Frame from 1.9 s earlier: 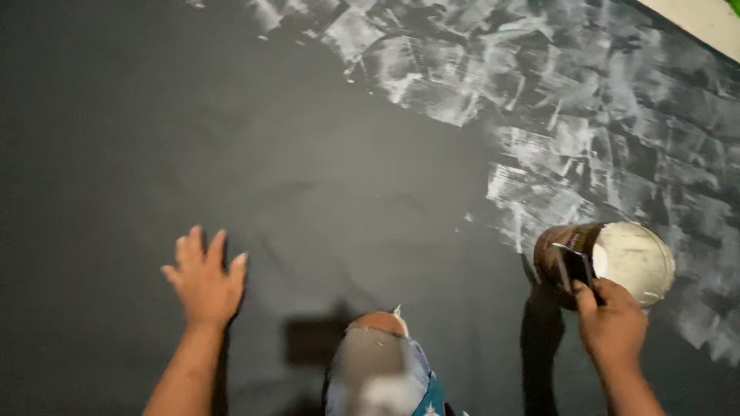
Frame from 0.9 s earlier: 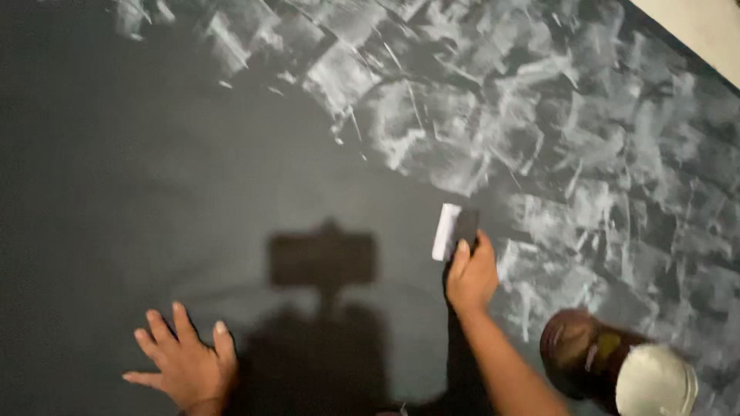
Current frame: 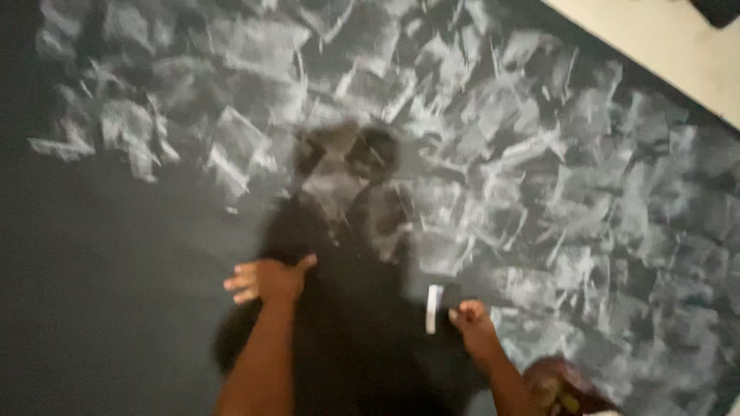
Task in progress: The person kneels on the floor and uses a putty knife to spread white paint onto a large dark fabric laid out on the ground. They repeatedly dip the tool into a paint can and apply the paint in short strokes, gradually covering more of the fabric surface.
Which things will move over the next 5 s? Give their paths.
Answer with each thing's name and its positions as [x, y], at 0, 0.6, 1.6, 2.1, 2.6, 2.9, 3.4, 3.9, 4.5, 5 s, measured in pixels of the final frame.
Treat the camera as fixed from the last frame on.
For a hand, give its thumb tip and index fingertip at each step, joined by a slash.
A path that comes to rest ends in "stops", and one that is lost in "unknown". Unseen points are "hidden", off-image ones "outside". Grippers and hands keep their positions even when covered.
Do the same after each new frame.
black putty knife: [444, 310] [442, 314] [437, 309] [431, 299] [491, 399] [610, 411] [590, 384] [460, 313] [487, 299] [499, 277]
left hand: [314, 258]/[236, 269] [312, 261]/[231, 277] [310, 262]/[231, 269] [307, 247]/[246, 245] [253, 318]/[221, 287] [216, 346]/[182, 325] [267, 287]/[256, 308] [232, 300]/[243, 339] [239, 306]/[238, 355] [237, 307]/[242, 352]
right hand: [446, 302]/[457, 300] [443, 308]/[454, 306] [439, 303]/[452, 300] [445, 300]/[455, 292] [492, 415]/[492, 405] outside [585, 408]/[593, 405] [470, 329]/[472, 325] [481, 306]/[491, 306] [491, 292]/[503, 291]

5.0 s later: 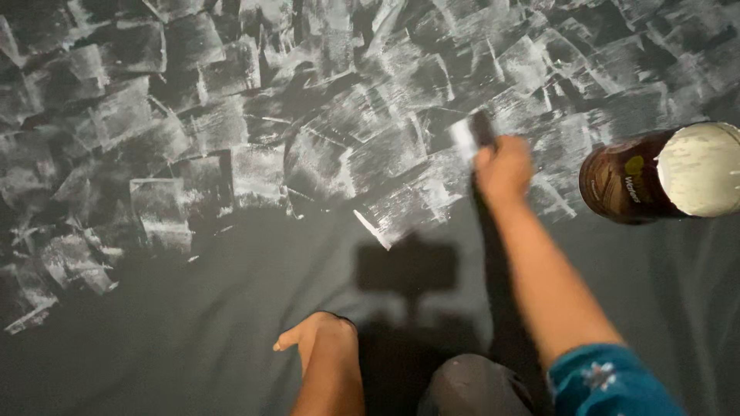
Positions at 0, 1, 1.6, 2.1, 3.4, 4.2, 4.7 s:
black putty knife: [473, 135] [674, 171] [600, 198] [479, 216] [669, 160] [371, 216] [320, 213]
left hand: [274, 351]/[317, 394] [273, 350]/[312, 343] [272, 352]/[316, 370] [274, 349]/[314, 360] [274, 350]/[311, 363] outside [204, 410]/outside
right hand: [478, 153]/[490, 144] [683, 190]/[707, 182] [623, 220]/[630, 210] [487, 230]/[502, 222] [656, 173]/[680, 162] [379, 219]/[385, 219] [326, 212]/[333, 198]

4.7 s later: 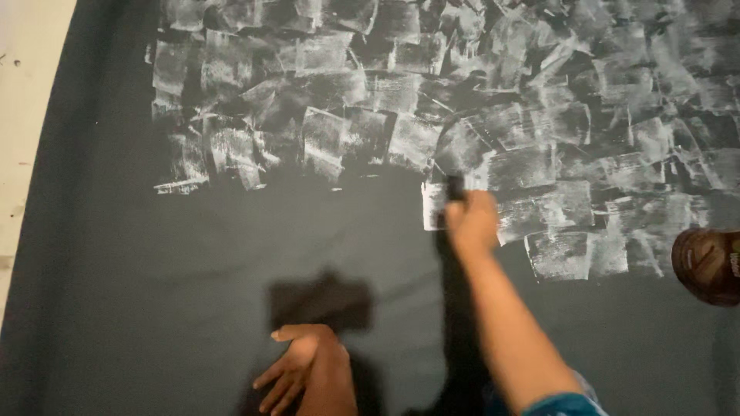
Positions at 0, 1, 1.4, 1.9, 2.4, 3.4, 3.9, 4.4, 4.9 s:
black putty knife: [447, 199] outside outside [464, 247] [444, 235] [706, 267] [687, 260] [542, 266] [428, 259]
brown can of white paint: [710, 266] [710, 266] [710, 266] [710, 266] [710, 266] outside [727, 246] [568, 238] [451, 227]
left hand: [270, 335]/[251, 393] [359, 294]/[295, 251] [352, 301]/[290, 253] [372, 296]/[309, 247] [377, 298]/[314, 248] [363, 292]/[306, 246] [331, 322]/[298, 289] [265, 376]/[225, 353] [196, 391]/[157, 388]
right hand: [455, 199]/[464, 190] outside outside [473, 255]/[482, 253] [446, 255]/[452, 239] [716, 277]/[733, 273] [701, 266]/[713, 254] [555, 272]/[559, 254] [443, 264]/[444, 245]

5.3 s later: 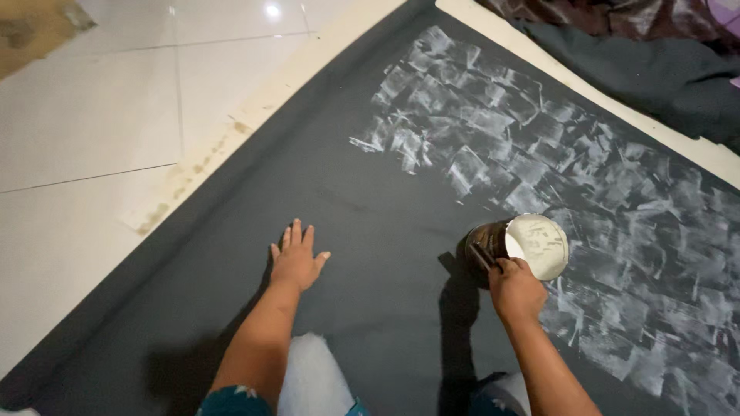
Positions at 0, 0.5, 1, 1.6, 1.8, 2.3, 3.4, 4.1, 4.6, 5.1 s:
black putty knife: [484, 258] [509, 275] [561, 267] [586, 253] [427, 228] [371, 139] [383, 115] [344, 153] [336, 217] [565, 268]
brown can of white paint: [517, 250] [540, 265] [535, 260] stops
left hand: [327, 253]/[309, 226] [318, 249]/[304, 221] [313, 254]/[303, 224] [311, 249]/[289, 221] [309, 249]/[287, 224] [311, 251]/[288, 227] [310, 258]/[287, 232] [310, 253]/[287, 229] [309, 253]/[285, 228] [309, 254]/[293, 229]
right hand: [494, 269]/[499, 261] [518, 285]/[524, 280] [569, 282]/[582, 275] [589, 255]/[599, 255] [441, 228]/[445, 222] [379, 147]/[379, 146] [390, 123]/[389, 115] [356, 160]/[355, 155] [352, 228]/[352, 221] [571, 281]/[585, 272]

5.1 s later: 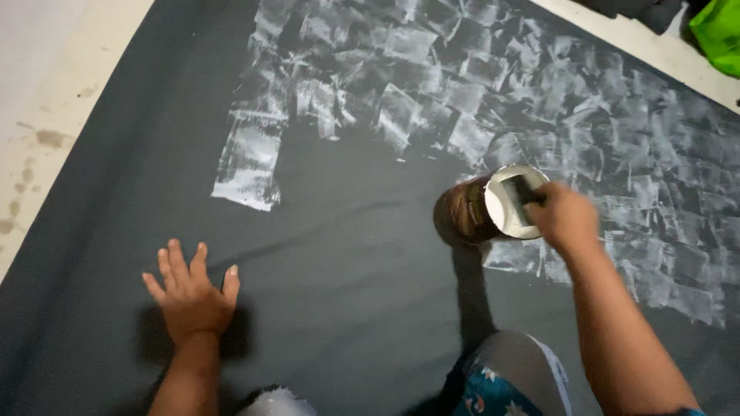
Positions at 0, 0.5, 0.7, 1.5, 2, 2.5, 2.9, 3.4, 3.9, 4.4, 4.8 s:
black putty knife: [521, 196] [553, 183] [413, 189] [283, 199] [319, 239] [359, 195] [453, 246] [431, 260] [450, 267] [447, 271] [454, 271]
brown can of white paint: [494, 205] [494, 205] [494, 205] [494, 205] [494, 205] [494, 205] [494, 205] [494, 205] [504, 205] [490, 205] [436, 233]
left hand: [233, 271]/[199, 247] [234, 271]/[198, 248] [235, 271]/[197, 246] [235, 272]/[197, 248] [234, 273]/[195, 250] [236, 274]/[197, 250] [241, 279]/[208, 250] [357, 308]/[334, 280] [481, 216]/[443, 197] [448, 214]/[447, 215] [382, 236]/[383, 243]
right hand: [531, 209]/[541, 195] [551, 195]/[570, 182] [430, 192]/[436, 181] [300, 207]/[292, 192] [348, 246]/[348, 241] [387, 203]/[389, 200] [460, 250]/[461, 260] [431, 265]/[430, 270] [444, 273]/[442, 277] [447, 276]/[450, 280] [452, 273]/[456, 280]

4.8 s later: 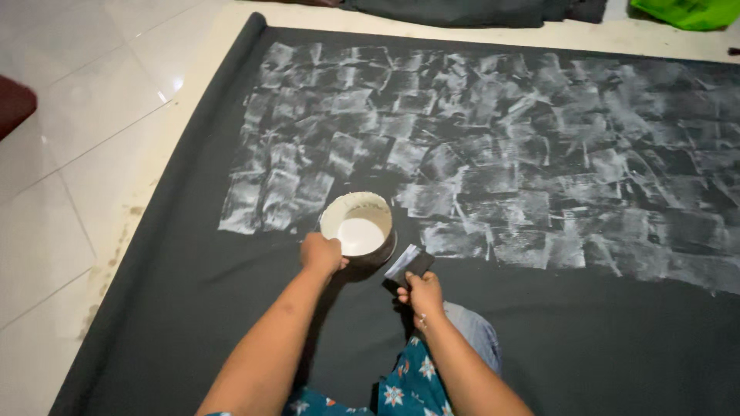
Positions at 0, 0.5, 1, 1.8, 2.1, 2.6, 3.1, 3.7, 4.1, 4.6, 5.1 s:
black putty knife: [408, 266] [347, 251] [284, 282] [353, 222] [354, 184] [383, 182] [290, 291] [349, 233] [409, 177] [397, 179] [404, 163]
brown can of white paint: [358, 229] [287, 283] [278, 290] stops
left hand: [333, 241]/[338, 248] [271, 292]/[272, 300] [268, 304]/[272, 307] [291, 339]/[240, 310] [292, 338]/[239, 319] [285, 326]/[238, 314] [291, 337]/[241, 311] [291, 337]/[240, 318] [286, 337]/[237, 324] [287, 330]/[236, 323] [283, 327]/[236, 322]
right hand: [406, 267]/[413, 274] [355, 263]/[360, 253] [296, 285]/[298, 285] [360, 220]/[365, 218] [359, 182]/[364, 179] [382, 183]/[389, 180] [314, 295]/[311, 286] [364, 238]/[372, 227] [414, 180]/[417, 174] [404, 177]/[408, 173] [407, 167]/[412, 162]

